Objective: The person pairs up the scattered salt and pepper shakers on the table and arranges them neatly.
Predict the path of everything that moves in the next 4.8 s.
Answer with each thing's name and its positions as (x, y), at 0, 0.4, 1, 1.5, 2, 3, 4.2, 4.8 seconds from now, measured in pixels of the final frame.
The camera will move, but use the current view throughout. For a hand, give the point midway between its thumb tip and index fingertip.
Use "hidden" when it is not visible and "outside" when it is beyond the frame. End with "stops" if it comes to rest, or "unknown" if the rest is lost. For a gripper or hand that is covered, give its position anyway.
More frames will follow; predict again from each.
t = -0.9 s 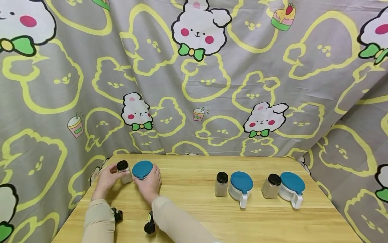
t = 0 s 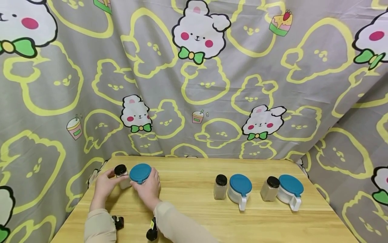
clear shaker with black cap: (122, 176) (123, 177) (123, 177) (123, 179) (125, 180) (132, 181) (140, 184) (147, 181)
white seasoning jar with blue lid: (141, 176) (142, 176) (143, 177) (146, 177) (150, 178) (155, 181) (161, 185) (167, 184)
left hand: (121, 174) (121, 174) (121, 175) (121, 177) (123, 177) (130, 178) (140, 180) (147, 179)
right hand: (140, 175) (141, 175) (142, 176) (145, 176) (149, 177) (154, 180) (160, 184) (166, 184)

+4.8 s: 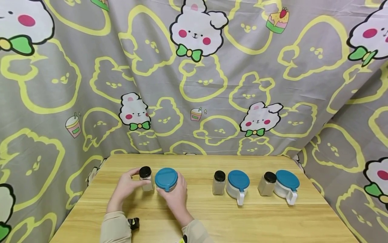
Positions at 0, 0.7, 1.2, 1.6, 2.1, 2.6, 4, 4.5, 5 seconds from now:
clear shaker with black cap: (147, 178) (157, 177) (161, 177) (163, 177) (163, 180) (166, 181) (168, 184) stops
white seasoning jar with blue lid: (167, 181) (176, 180) (180, 181) (183, 182) (184, 182) (186, 182) stops
left hand: (146, 176) (158, 175) (161, 175) (164, 176) (164, 178) (167, 179) (169, 182) stops
right hand: (165, 181) (175, 180) (179, 181) (183, 181) (184, 182) stops

